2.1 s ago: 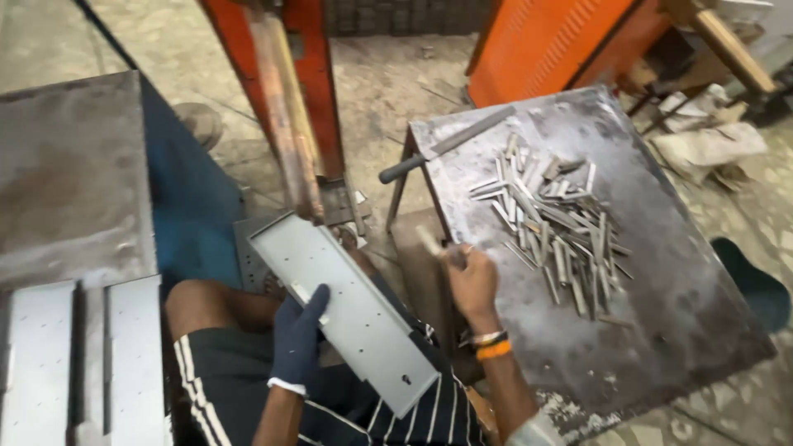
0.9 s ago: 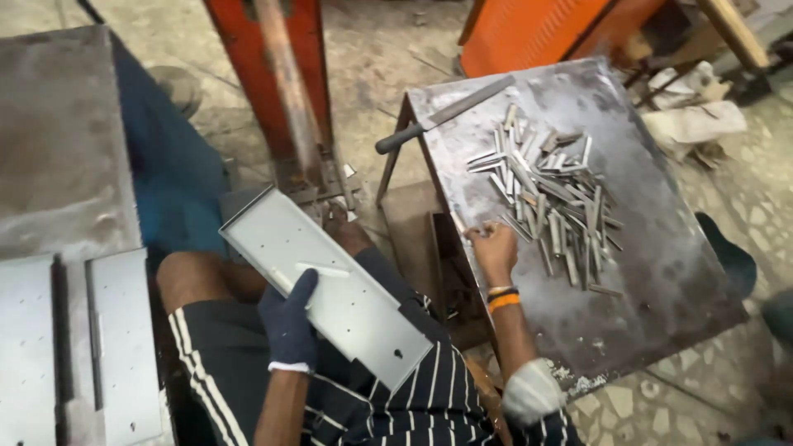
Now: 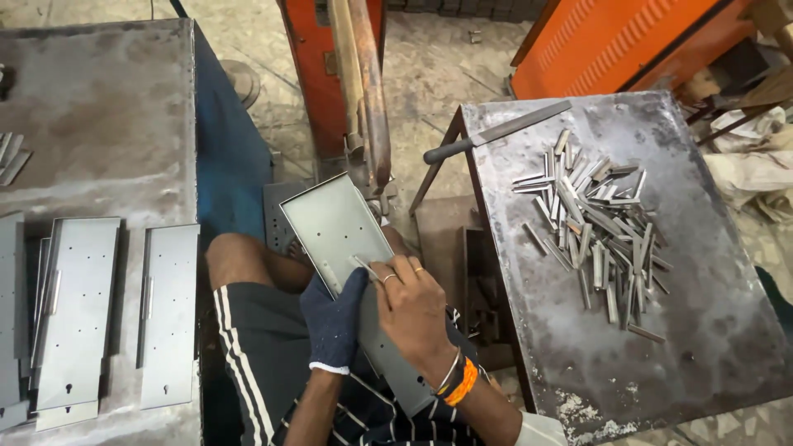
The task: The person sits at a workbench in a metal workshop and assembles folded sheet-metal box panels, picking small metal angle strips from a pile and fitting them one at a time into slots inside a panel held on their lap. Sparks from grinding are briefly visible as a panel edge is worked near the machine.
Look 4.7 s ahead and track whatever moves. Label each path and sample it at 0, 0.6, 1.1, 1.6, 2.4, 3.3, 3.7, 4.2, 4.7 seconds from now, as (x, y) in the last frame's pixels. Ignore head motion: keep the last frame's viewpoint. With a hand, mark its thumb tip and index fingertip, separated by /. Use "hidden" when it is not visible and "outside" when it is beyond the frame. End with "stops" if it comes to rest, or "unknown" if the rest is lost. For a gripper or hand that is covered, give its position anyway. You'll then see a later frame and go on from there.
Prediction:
folded sheet-metal panel: (359, 291) (353, 280) (350, 273) (338, 274) (323, 204) (302, 239) (253, 299) (177, 337) outside
flat metal spacer bar: (369, 270) (401, 258) (405, 230) (401, 233) (394, 222) (392, 250) (348, 259) (299, 269) (268, 312)
small metal angle strip: (362, 265) (382, 237) (388, 211) (374, 216) (373, 195) (350, 213) (290, 248) (191, 282) outside
left hand: (360, 274)/(351, 262) (354, 272)/(349, 253) (351, 255)/(339, 210) (348, 253)/(337, 213) (331, 183)/(325, 146) (326, 203)/(323, 177) (285, 258)/(272, 220) (200, 307)/(180, 290) outside
right hand: (377, 282)/(373, 268) (392, 253)/(396, 227) (393, 223)/(399, 194) (389, 227)/(396, 224) (384, 226)/(395, 177) (379, 244)/(387, 193) (331, 249)/(351, 248) (304, 282)/(316, 283) (273, 321)/(282, 320)

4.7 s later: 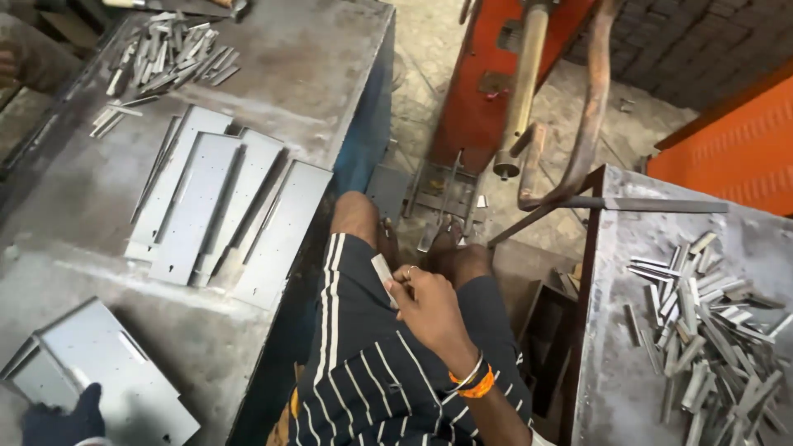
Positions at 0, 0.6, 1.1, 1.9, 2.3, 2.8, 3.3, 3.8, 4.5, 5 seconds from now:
folded sheet-metal panel: (284, 233) (283, 227) (275, 224) (485, 309) (535, 326) (526, 323) (540, 310) (500, 296) (504, 297) (527, 273)
flat metal spacer bar: (384, 274) (397, 271) (399, 266) (569, 303) (642, 331) (633, 320) (543, 303) (519, 285) (527, 286) (552, 250)
small metal angle strip: (633, 325) (633, 325) (633, 325) (633, 325) (636, 314) (625, 310) (530, 280) (504, 288) (517, 265) (546, 231)
left hand: (174, 349)/(149, 332) (318, 238)/(260, 201) (299, 231)/(267, 213) (456, 261)/(462, 263) (496, 282)/(496, 280) (484, 278)/(485, 275) (494, 302)/(506, 287) (481, 289)/(483, 284) (466, 280)/(465, 273) (493, 262)/(487, 215)
right hand: (387, 284)/(391, 286) (402, 281)/(406, 284) (403, 278)/(407, 279) (571, 307)/(568, 297) (632, 318)/(642, 324) (628, 324)/(640, 320) (532, 302)/(543, 299) (521, 293)/(526, 290) (518, 286)/(528, 267) (543, 252)/(558, 229)

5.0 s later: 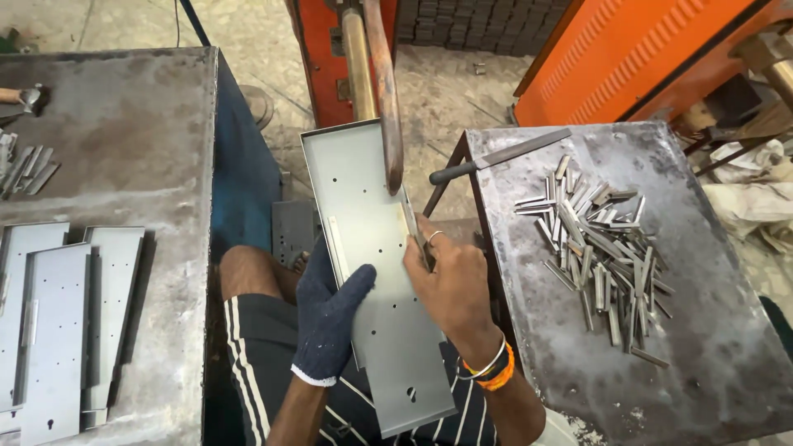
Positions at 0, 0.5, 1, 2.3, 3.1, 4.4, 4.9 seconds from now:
folded sheet-metal panel: (377, 279) (357, 275) (358, 266) (328, 243) (190, 357) outside outside
folded sheet-metal panel: (111, 316) (111, 316) (111, 316) (111, 316) (111, 316) (129, 335) (140, 309)
flat metal spacer bar: (418, 238) (412, 245) (417, 234) (413, 251) (289, 324) (272, 344) (283, 337)
small metal angle strip: (405, 223) (397, 226) (402, 215) (399, 220) (233, 301) hidden hidden
left hand: (369, 271)/(351, 229) (360, 269)/(348, 233) (362, 250)/(351, 211) (348, 217)/(334, 175) (203, 342)/(178, 325) (176, 326)/(171, 330) (186, 319)/(104, 306)
right hand: (410, 243)/(417, 216) (401, 242)/(407, 215) (403, 232)/(412, 207) (402, 249)/(407, 213) (293, 340)/(313, 342) (276, 351)/(293, 348) (287, 346)/(304, 345)

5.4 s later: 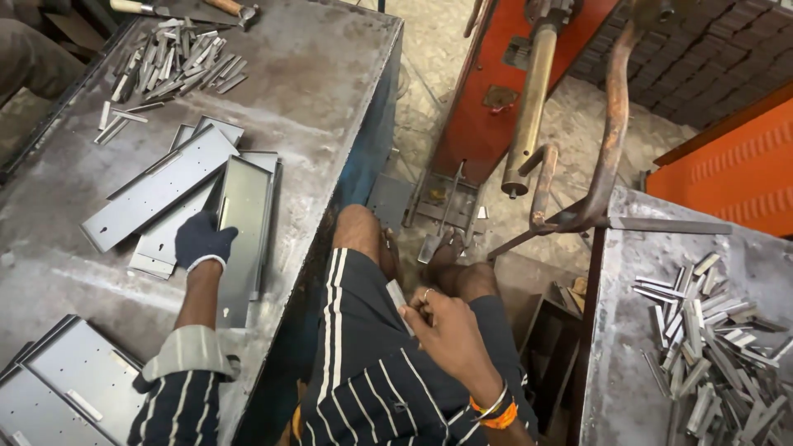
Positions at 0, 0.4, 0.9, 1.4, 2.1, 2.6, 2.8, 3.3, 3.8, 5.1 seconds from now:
folded sheet-metal panel: (242, 242) (330, 241) (521, 329) (524, 336) (504, 321) (498, 327) (510, 325) (539, 311) (520, 292) (525, 232)
flat metal spacer bar: (399, 301) (447, 278) (632, 358) (649, 363) (539, 311) (557, 334) (553, 320) (588, 298) (563, 275) (560, 274)
small metal angle strip: (654, 374) (654, 374) (654, 374) (641, 351) (523, 314) (539, 302) (546, 297) (590, 272) (568, 255) (577, 248)
left hand: (241, 232)/(217, 224) (316, 222)/(320, 212) (512, 296)/(510, 287) (513, 301)/(511, 291) (493, 307)/(495, 298) (490, 312)/(491, 301) (488, 307)/(489, 293) (524, 302)/(511, 260) (515, 267)/(513, 236) (520, 196)/(521, 157)
right hand: (403, 310)/(414, 316) (454, 288)/(451, 284) (619, 349)/(631, 357) (646, 368)/(655, 366) (542, 314)/(543, 311) (548, 321)/(566, 301) (547, 315)/(560, 297) (578, 291)/(592, 262) (554, 270)/(563, 256) (550, 267)/(575, 230)

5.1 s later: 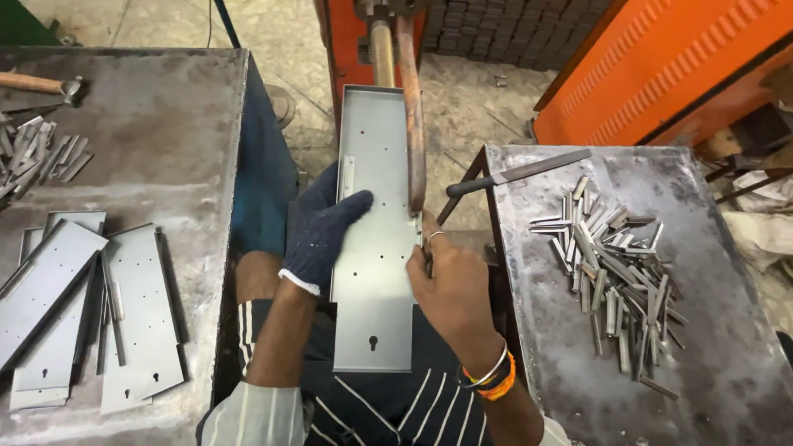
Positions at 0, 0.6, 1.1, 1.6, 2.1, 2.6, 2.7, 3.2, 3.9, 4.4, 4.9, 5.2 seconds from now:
folded sheet-metal panel: (377, 229) (369, 244) (307, 302) (169, 397) outside stops
folded sheet-metal panel: (141, 310) (141, 310) (141, 310) (141, 310) (141, 310) (141, 301) (142, 290) (270, 285) (423, 303) (432, 301) (416, 304) (412, 310)
flat metal spacer bar: (426, 254) (425, 272) (355, 299) (289, 324) (298, 322) (310, 315) (313, 310) (397, 280) (481, 272) (533, 267) (448, 283) (423, 286)
small metal angle strip: (418, 229) (414, 231) (348, 260) (178, 363) outside outside outside hidden hidden hidden hidden hidden
small metal angle strip: hidden hidden hidden hidden hidden hidden hidden hidden (554, 246) (518, 262) (419, 297) (412, 298)
left hand: (366, 198)/(358, 161) (366, 215)/(361, 180) (307, 277)/(293, 237) (151, 388)/(128, 379) (116, 389)/(85, 382) (191, 315)/(105, 317) (197, 305)/(106, 313) (255, 291)/(250, 276) (402, 275)/(405, 273) (409, 278)/(417, 276) (402, 292)/(409, 297) (406, 301)/(409, 292)
right hand: (415, 251)/(425, 211) (416, 266)/(426, 227) (354, 296)/(368, 276) (296, 337)/(309, 339) (305, 330)/(316, 335) (316, 319)/(322, 326) (320, 312)/(322, 318) (407, 286)/(400, 285) (555, 253)/(565, 244) (515, 261)/(520, 261) (435, 283)/(447, 272) (422, 286)/(429, 283)

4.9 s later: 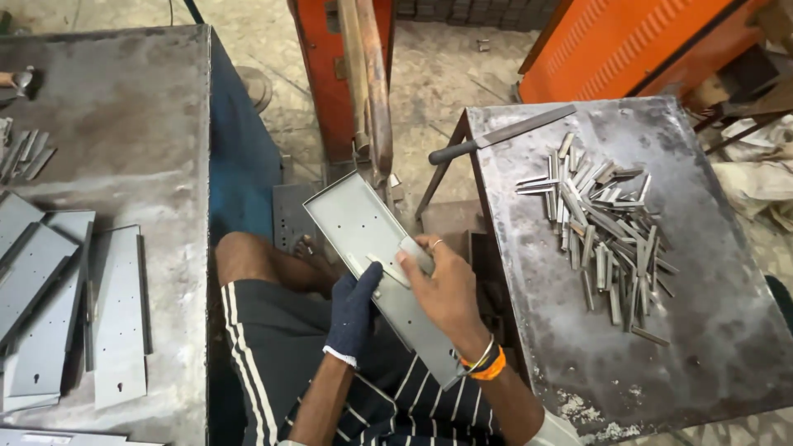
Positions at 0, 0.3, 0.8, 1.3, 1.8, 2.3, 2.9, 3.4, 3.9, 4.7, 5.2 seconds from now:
folded sheet-metal panel: (387, 279) (379, 285) (357, 280) (343, 274) (346, 248) (317, 250) (327, 209) (334, 181) (329, 208) (167, 316) outside
flat metal spacer bar: (416, 255) (391, 260) (396, 259) (403, 258) (400, 211) (381, 223) (387, 231) (388, 224) hidden hidden (241, 307)
small metal angle strip: (388, 271) (380, 273) (382, 254) (385, 233) (389, 190) (375, 207) (377, 199) (385, 193) (381, 206) (239, 263) hidden
left hand: (375, 269)/(384, 274) (378, 277)/(382, 268) (368, 277)/(370, 270) (356, 276)/(353, 257) (351, 249)/(337, 195) (330, 248)/(320, 195) (330, 203)/(328, 157) (337, 175)/(331, 132) (334, 193)/(324, 156) (198, 294)/(185, 277) outside
right hand: (403, 256)/(415, 244) (389, 260)/(396, 257) (388, 273)/(389, 258) (392, 252)/(395, 226) (387, 208)/(396, 192) (373, 219)/(385, 210) (370, 229)/(388, 186) (374, 218)/(391, 175) (376, 236)/(393, 191) (259, 300)/(282, 304) (247, 319)/(268, 319)

